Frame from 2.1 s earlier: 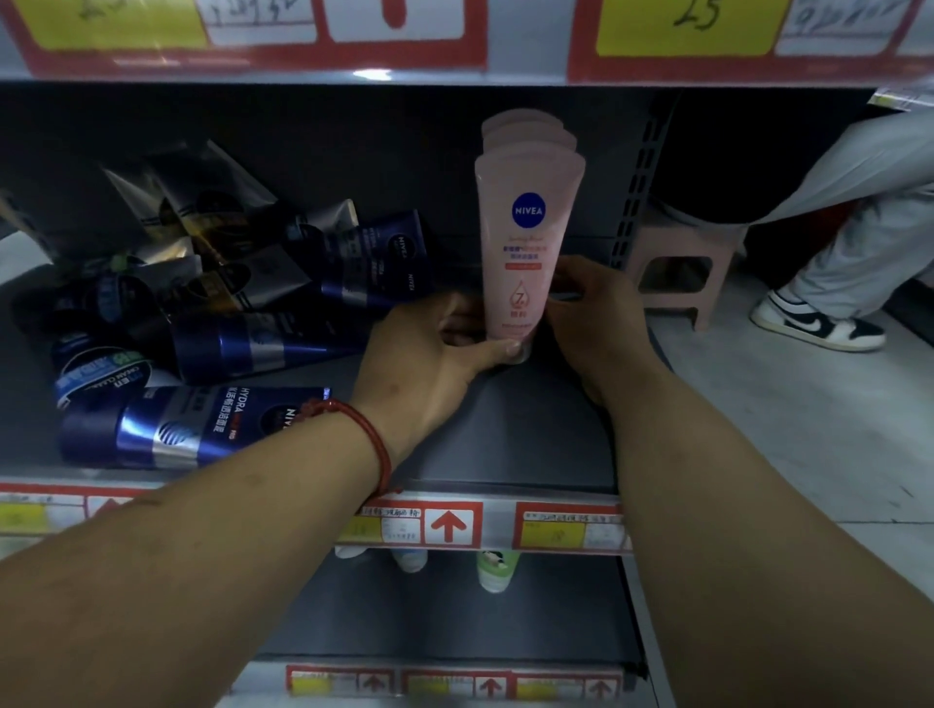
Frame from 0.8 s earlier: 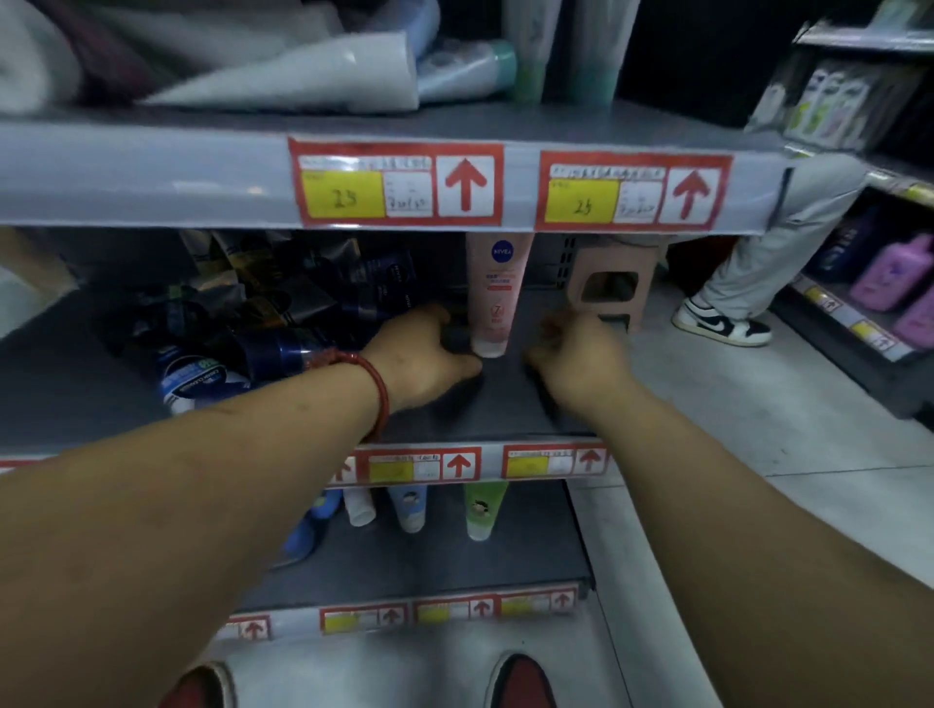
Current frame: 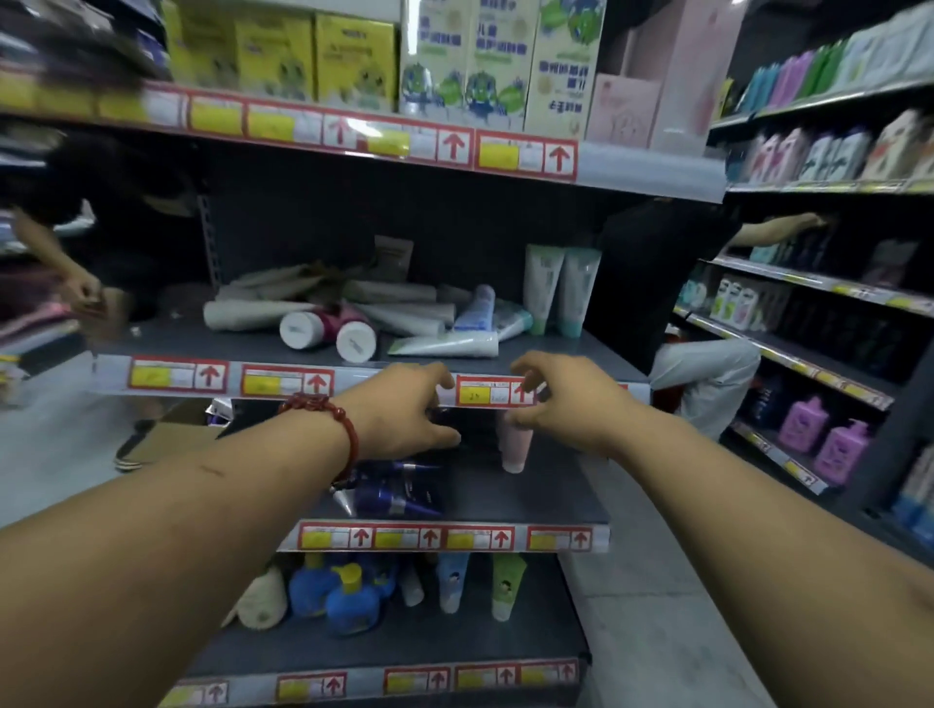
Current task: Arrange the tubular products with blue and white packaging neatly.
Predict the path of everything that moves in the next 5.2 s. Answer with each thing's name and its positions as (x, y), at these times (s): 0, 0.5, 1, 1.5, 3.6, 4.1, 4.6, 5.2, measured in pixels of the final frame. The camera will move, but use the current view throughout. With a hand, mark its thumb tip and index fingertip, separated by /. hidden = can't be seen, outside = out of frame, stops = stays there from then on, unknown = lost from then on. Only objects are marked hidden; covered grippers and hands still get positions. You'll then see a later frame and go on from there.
light blue Nivea tube: (476, 309) (476, 309) (476, 309) (468, 329) (544, 333) stops
light blue Nivea tube: hidden hidden hidden hidden (466, 315) (470, 325) (476, 286) (453, 266)
left hand: (464, 433)/(455, 379) (396, 350)/(388, 327) (416, 318)/(416, 295) (359, 291)/(357, 282) (463, 315)/(464, 304) (457, 331)/(466, 320) (477, 307)/(469, 276) (466, 209)/(449, 231)
right hand: (502, 415)/(508, 365) (469, 334)/(490, 306) (493, 312)/(518, 310) (462, 313)/(468, 304) (523, 334)/(527, 305) stops

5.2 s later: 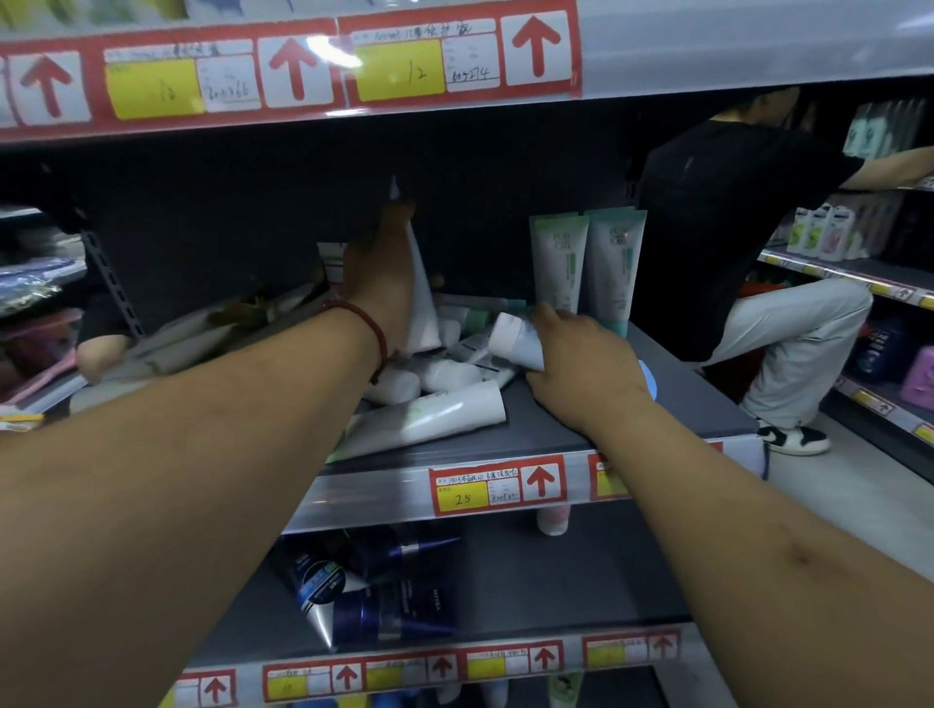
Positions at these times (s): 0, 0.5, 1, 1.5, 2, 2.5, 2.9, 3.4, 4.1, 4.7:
light blue Nivea tube: (563, 355) (547, 359) (504, 455) (575, 529) (665, 649) (697, 581) (646, 463) (598, 389) (589, 386) (591, 386)
light blue Nivea tube: (416, 277) (336, 356) (244, 566) (320, 589) outside (573, 568) (595, 505) (623, 491) (615, 480) (613, 479)
left hand: (410, 188)/(406, 223) (366, 342)/(380, 332) (278, 522)/(311, 530) (357, 558)/(387, 548) (494, 701)/(502, 678) (591, 587)/(577, 557) (608, 537)/(593, 510) (638, 550)/(620, 514) (626, 538)/(609, 510) (627, 534)/(609, 517)
right hand: (533, 360)/(538, 326) (518, 390)/(527, 334) (504, 510)/(505, 411) (567, 637)/(503, 511) (623, 704)/(632, 640) (667, 618)/(695, 579) (631, 499)/(643, 481) (604, 470)/(604, 451) (599, 459)/(613, 469) (649, 499)/(633, 494)

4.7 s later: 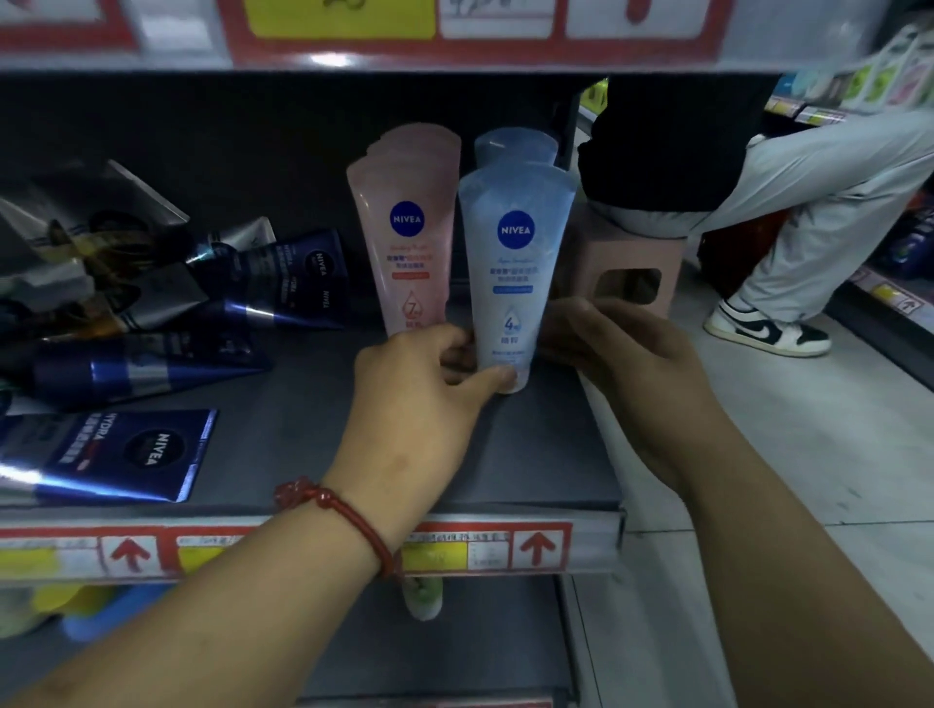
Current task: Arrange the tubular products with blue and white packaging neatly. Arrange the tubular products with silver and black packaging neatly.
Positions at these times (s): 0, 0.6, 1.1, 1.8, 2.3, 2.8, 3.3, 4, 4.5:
pink Nivea tube: (409, 251) (409, 251) (409, 251) (409, 251) (412, 258) (420, 256) (431, 268) stops
light blue Nivea tube: (514, 274) (521, 249) (513, 240) (513, 234) (507, 242) stops
left hand: (523, 370)/(501, 345) (510, 393)/(496, 310) (519, 383)/(496, 297) (501, 395)/(511, 333) (389, 429)/(391, 313) (394, 424)/(395, 311) (353, 411)/(353, 344) outside outside
right hand: (570, 312)/(549, 310) (515, 327)/(539, 302) (512, 312)/(531, 287) (516, 320)/(541, 302) (452, 345)/(442, 311) (438, 354)/(427, 314) (411, 365)/(449, 326) unknown

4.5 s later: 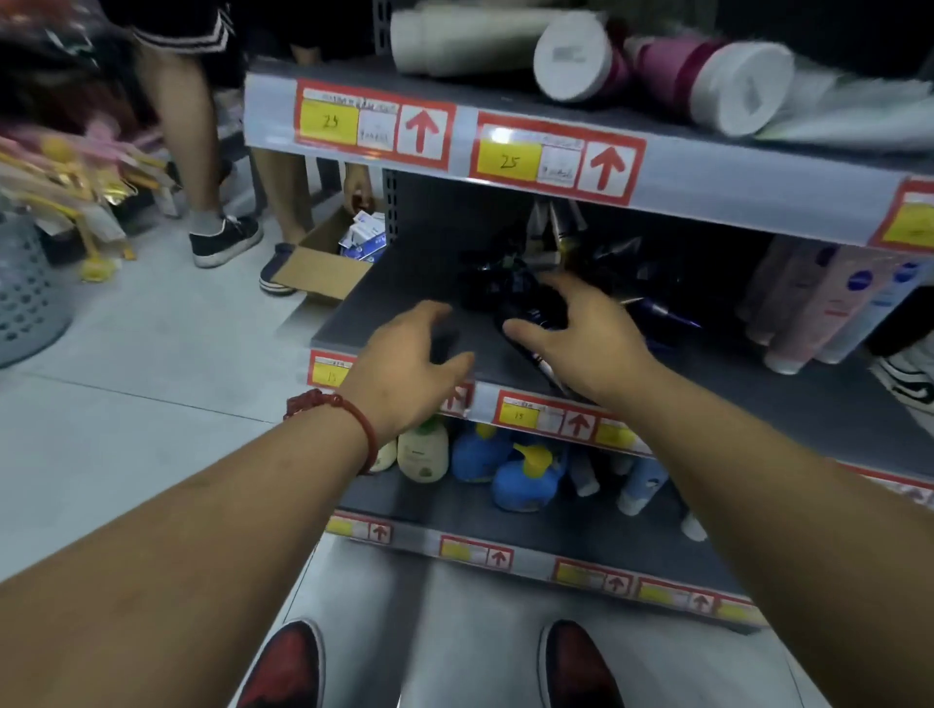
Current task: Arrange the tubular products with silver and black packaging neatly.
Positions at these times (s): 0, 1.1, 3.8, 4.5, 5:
silver and black tube with red label: hidden (464, 263) (383, 217) (371, 215) (383, 208)
left hand: (473, 354)/(451, 306) (459, 298)/(464, 253) (320, 181)/(397, 229) (326, 207)/(390, 253) (324, 208)/(383, 254)
right hand: (506, 318)/(535, 271) (505, 247)/(527, 226) (462, 174)/(428, 226) (439, 219)/(417, 251) (433, 220)/(413, 251)

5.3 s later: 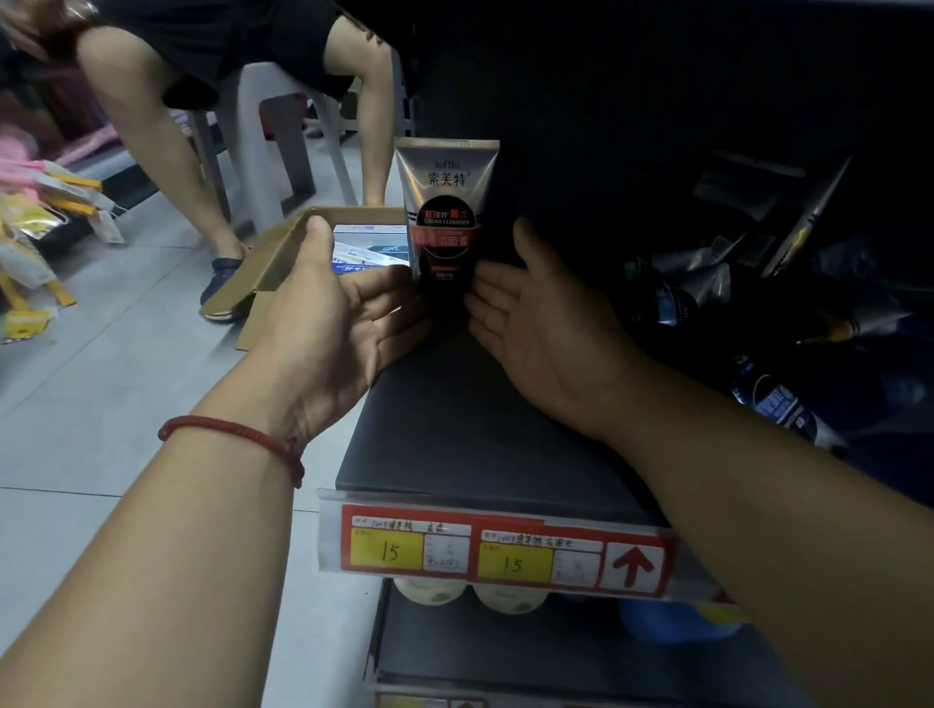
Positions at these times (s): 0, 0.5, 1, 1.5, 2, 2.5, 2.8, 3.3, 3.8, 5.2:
silver and black tube with blue label: (679, 299) (662, 302) (647, 305) (583, 305) (492, 248) (422, 263) (429, 277) (439, 278) stops
silver and black tube with green-blue label: (671, 261) (671, 261) (671, 261) (682, 271) (623, 266) (587, 240) (573, 229) (569, 229) (548, 228) (533, 223)
left hand: (334, 223)/(431, 278) (512, 293)/(515, 309) (651, 338)/(623, 304) (559, 354)/(550, 337) (516, 330)/(490, 303) (454, 351)/(417, 313) (467, 367)/(419, 310) (489, 365)/(424, 293) (468, 365)/(424, 296) (496, 368)/(442, 298)
right hand: (512, 224)/(476, 267) (623, 260)/(600, 236) (737, 284)/(723, 279) (681, 289)/(705, 272) (684, 260)/(673, 272) (596, 212)/(607, 195) (569, 248)/(595, 198) (575, 246)/(595, 193) (552, 247)/(571, 199) (546, 229)/(565, 184)

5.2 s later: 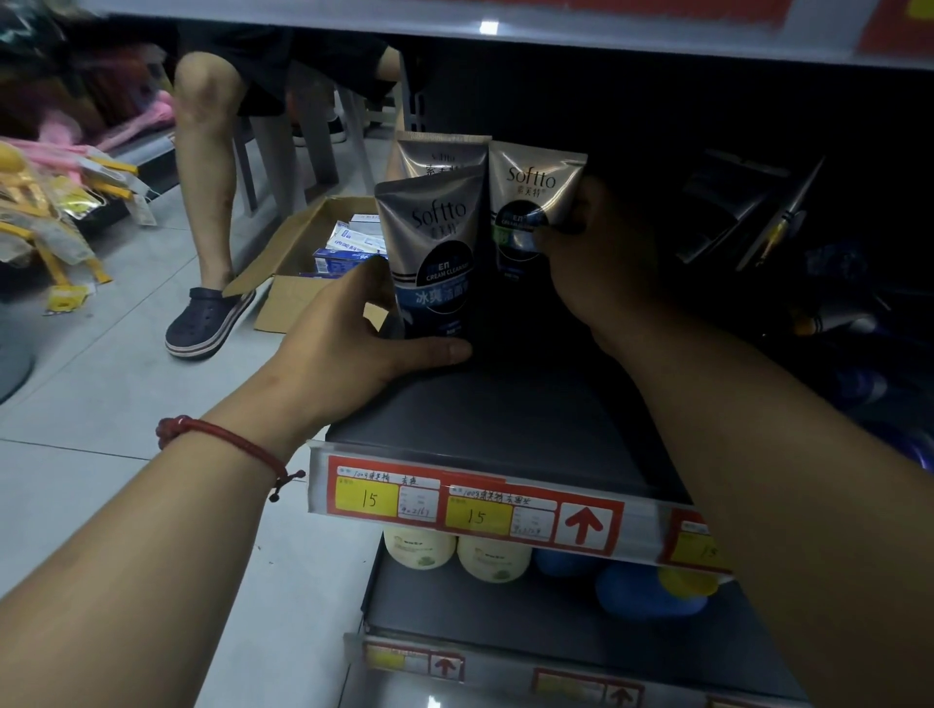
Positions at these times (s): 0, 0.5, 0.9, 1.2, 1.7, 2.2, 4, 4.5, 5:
silver and black tube with blue label: (435, 263) (428, 269) (433, 263) (439, 265) (442, 267) (464, 265) (527, 228) stops
silver and black tube with green-blue label: (527, 216) (536, 215) (533, 212) (529, 213) (535, 214) (542, 213) hidden (557, 162) (557, 162)
dark gray and black tube: (727, 200) (727, 200) (727, 200) (727, 200) (727, 200) (727, 200) (727, 200) (727, 200) (681, 226)
left hand: (473, 344)/(433, 281) (444, 356)/(440, 300) (450, 354)/(442, 305) (462, 351)/(442, 315) (458, 353)/(455, 304) (482, 351)/(441, 339) unknown
right hand: (535, 222)/(557, 180) (544, 220)/(564, 179) (543, 215)/(565, 183) (539, 217)/(557, 188) (530, 235)/(558, 208) (529, 244)/(564, 213) unknown

